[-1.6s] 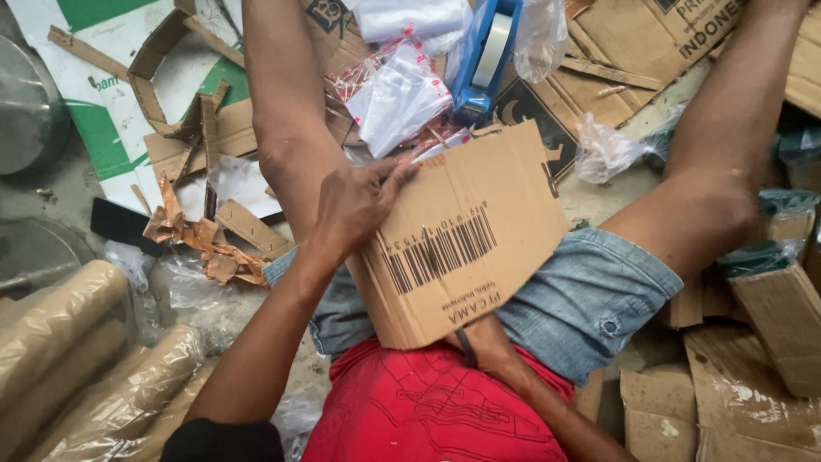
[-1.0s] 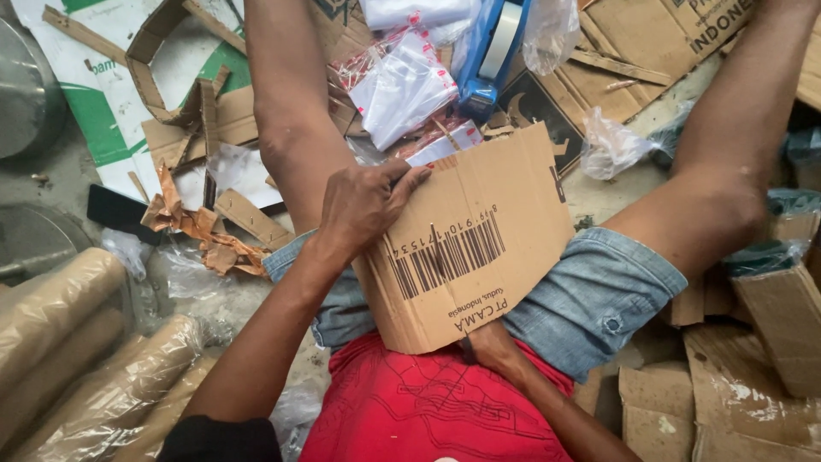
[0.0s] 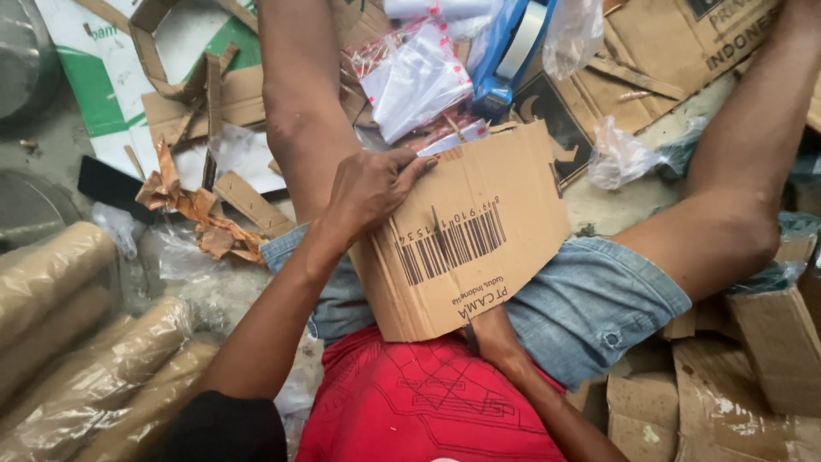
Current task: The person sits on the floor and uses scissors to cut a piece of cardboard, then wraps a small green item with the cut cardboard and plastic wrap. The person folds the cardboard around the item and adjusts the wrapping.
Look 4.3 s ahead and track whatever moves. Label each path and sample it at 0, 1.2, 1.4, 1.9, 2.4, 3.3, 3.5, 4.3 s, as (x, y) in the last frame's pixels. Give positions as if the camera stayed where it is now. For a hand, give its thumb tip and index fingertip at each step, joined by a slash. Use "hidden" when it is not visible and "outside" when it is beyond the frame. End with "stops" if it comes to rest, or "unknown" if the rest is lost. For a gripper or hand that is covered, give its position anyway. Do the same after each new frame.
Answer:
cardboard sheet with barcode: (462, 232) (250, 110) (305, 175) (315, 158) (315, 154) (324, 154) stops
black-handled scissors: (468, 334) (515, 249) (454, 242) (458, 232) (438, 290) (404, 243) stops
left hand: (430, 160)/(423, 171) (350, 193)/(335, 181) (373, 210)/(382, 204) (360, 207)/(364, 208) (362, 196)/(361, 253) (369, 188)/(381, 216) (370, 192)/(384, 219) (377, 190)/(387, 216)
right hand: (477, 345)/(463, 350) (488, 290)/(477, 281) (437, 273)/(429, 277) (446, 263)/(439, 259) (436, 335)/(425, 328) (387, 262)/(401, 281) (388, 259)/(402, 280) (385, 269)/(395, 265)

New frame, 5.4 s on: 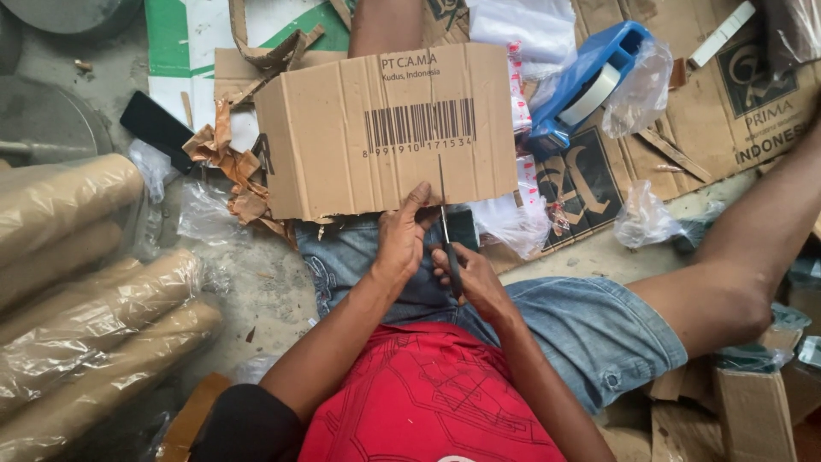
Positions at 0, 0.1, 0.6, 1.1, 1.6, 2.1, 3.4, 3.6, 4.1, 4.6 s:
cardboard sheet with barcode: (385, 131) (386, 130) (386, 130) (387, 132) (385, 134) (392, 147) (390, 161) (387, 163) stops
left hand: (432, 181)/(432, 195) (432, 181)/(432, 195) (431, 180)/(431, 196) (435, 183)/(433, 199) (434, 184)/(434, 197) (449, 203)/(446, 220) (445, 204)/(442, 218) (439, 207)/(437, 219) (445, 218)/(438, 220) (450, 221)/(444, 222)
right hand: (430, 252)/(432, 254) (430, 251)/(431, 253) (434, 249)/(433, 257) (431, 251)/(439, 272) (434, 255)/(444, 278) (430, 247)/(439, 270) (435, 244)/(443, 268) (437, 241)/(442, 265) stops

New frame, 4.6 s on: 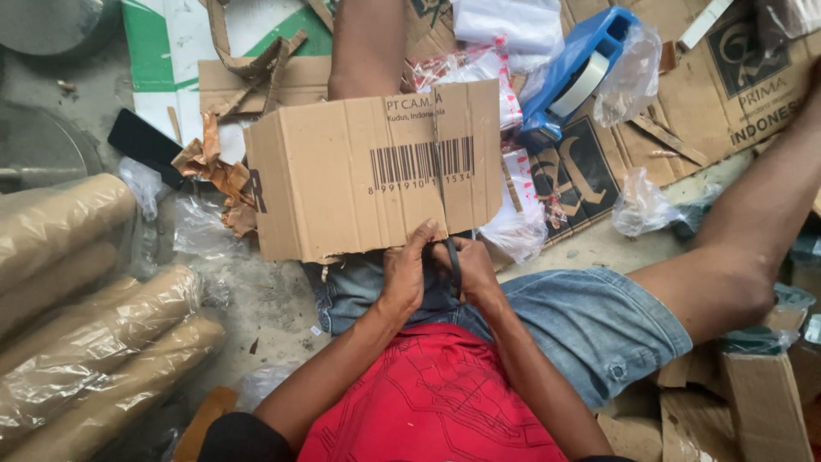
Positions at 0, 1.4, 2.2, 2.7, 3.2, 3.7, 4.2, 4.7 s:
cardboard sheet with barcode: (372, 172) (373, 192) (371, 187) (377, 185) (378, 181) (378, 182) (358, 192) (348, 222)
black-handled scissors: (446, 228) (449, 237) (446, 236) (445, 239) (437, 242) (435, 241) (437, 255) (481, 290)
left hand: (440, 223)/(434, 224) (410, 139)/(401, 119) (435, 106)/(437, 104) (431, 105)/(437, 93) (432, 103)/(435, 103) (430, 103)/(436, 105) (426, 102)/(432, 113) (430, 84)/(437, 93)
right hand: (427, 247)/(438, 260) (435, 268)/(448, 273) (434, 271)/(450, 284) (432, 274)/(453, 285) (416, 271)/(435, 284) (418, 274)/(434, 288) (427, 310)/(437, 286) (478, 332)/(480, 330)

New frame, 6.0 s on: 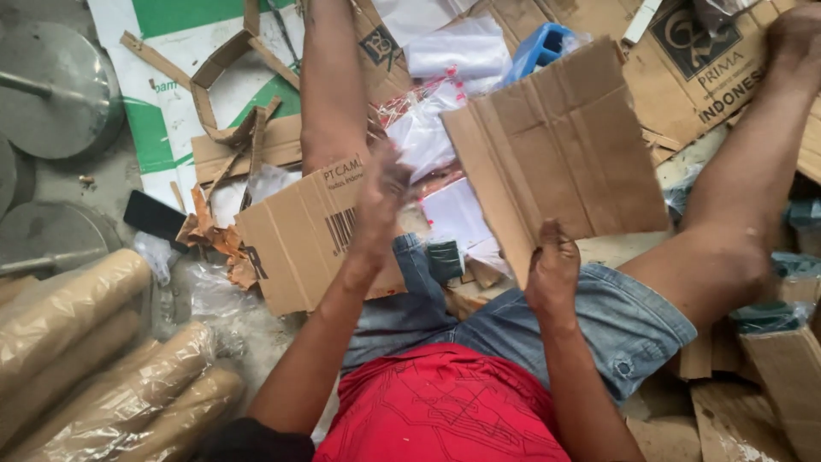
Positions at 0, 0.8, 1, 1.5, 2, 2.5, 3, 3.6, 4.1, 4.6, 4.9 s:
creased plain cardboard piece: (558, 157) (393, 178) (371, 172) (389, 189) (473, 318) (508, 320) (520, 324) (529, 312) (528, 308) (471, 279) (468, 278)
green item in plastic wrap: (444, 261) (448, 259) (441, 255) (503, 241) (607, 241) (539, 232) (545, 230) (550, 209) (547, 210) (505, 203) (492, 198)
left hand: (412, 168)/(394, 145) (335, 175)/(335, 165) (315, 182)/(313, 167) (347, 194)/(349, 187) (465, 242)/(457, 213) (483, 215)/(481, 193) (503, 238)/(503, 167) (517, 228)/(511, 163) (529, 244)/(526, 136) (484, 222)/(478, 156) (478, 225)/(463, 151)
right hand: (548, 233)/(537, 235) (443, 269)/(457, 240) (430, 271)/(459, 226) (510, 238)/(517, 221) (630, 230)/(627, 232) (529, 242)/(560, 196) (560, 210)/(544, 188) (509, 255)/(554, 164) (510, 262)/(539, 162) (492, 251)/(499, 161) (489, 253)/(492, 158)

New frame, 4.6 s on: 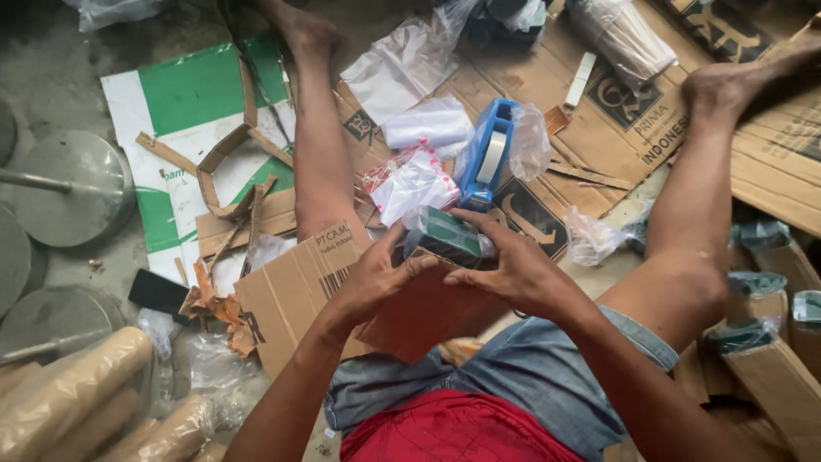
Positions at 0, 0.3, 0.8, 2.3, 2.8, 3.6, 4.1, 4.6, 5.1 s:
creased plain cardboard piece: (434, 308) (431, 307) (428, 310) (432, 325) (437, 327) (440, 328) (421, 288) (411, 308) (427, 322)
green item in plastic wrap: (449, 237) (440, 235) (437, 239) (434, 255) (427, 263) (448, 274) (460, 287) (494, 291) (483, 278)
left hand: (436, 256)/(429, 203) (432, 259)/(418, 200) (427, 260)/(411, 201) (416, 280)/(414, 227) (417, 293)/(412, 258) (451, 310)/(438, 260) (448, 326)/(433, 258) (420, 298)/(396, 233) (435, 284)/(431, 269)
right hand: (448, 281)/(446, 205) (448, 284)/(441, 204) (445, 286)/(440, 207) (463, 287)/(470, 260) (479, 293)/(469, 272) (455, 317)/(461, 268) (447, 330)/(445, 279) (500, 335)/(488, 289) (477, 311)/(465, 295)

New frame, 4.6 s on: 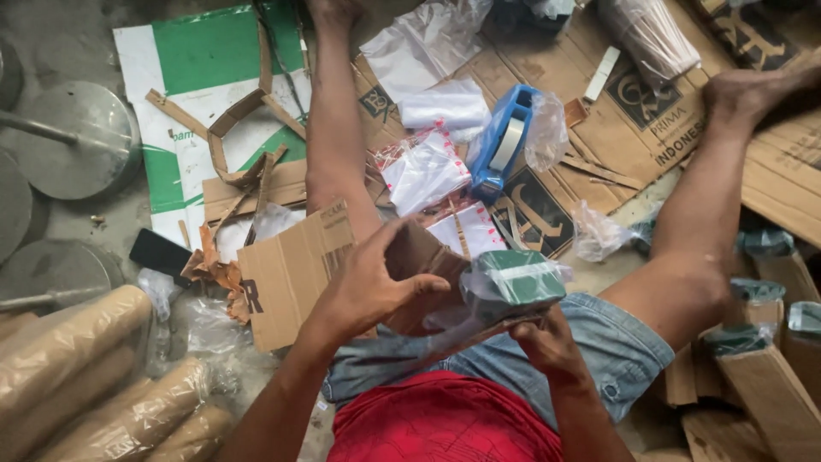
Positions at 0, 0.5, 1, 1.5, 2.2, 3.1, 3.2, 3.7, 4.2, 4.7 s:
creased plain cardboard piece: (430, 293) (448, 307) (467, 323) (459, 311) (461, 310) (457, 323) (451, 319) (457, 335) (456, 346) (458, 348)
green item in plastic wrap: (513, 282) (509, 267) (509, 265) (491, 253) (490, 256) (509, 252) (517, 249) (497, 263) (480, 273) (478, 272)
left hand: (446, 282)/(422, 215) (462, 269)/(458, 254) (460, 267)/(458, 249) (440, 262)/(446, 244) (445, 274)/(440, 252) (445, 283)/(454, 244) (453, 282)/(460, 244) (459, 293)/(457, 238) (455, 314)/(462, 269) (454, 305)/(453, 281)
right hand: (518, 326)/(506, 280) (498, 301)/(487, 284) (501, 310)/(526, 241) (475, 296)/(505, 242) (476, 286)/(504, 242) (505, 284)/(521, 233) (516, 284)/(528, 233) (484, 299)/(505, 250) (469, 313)/(489, 261) (474, 301)/(490, 245)

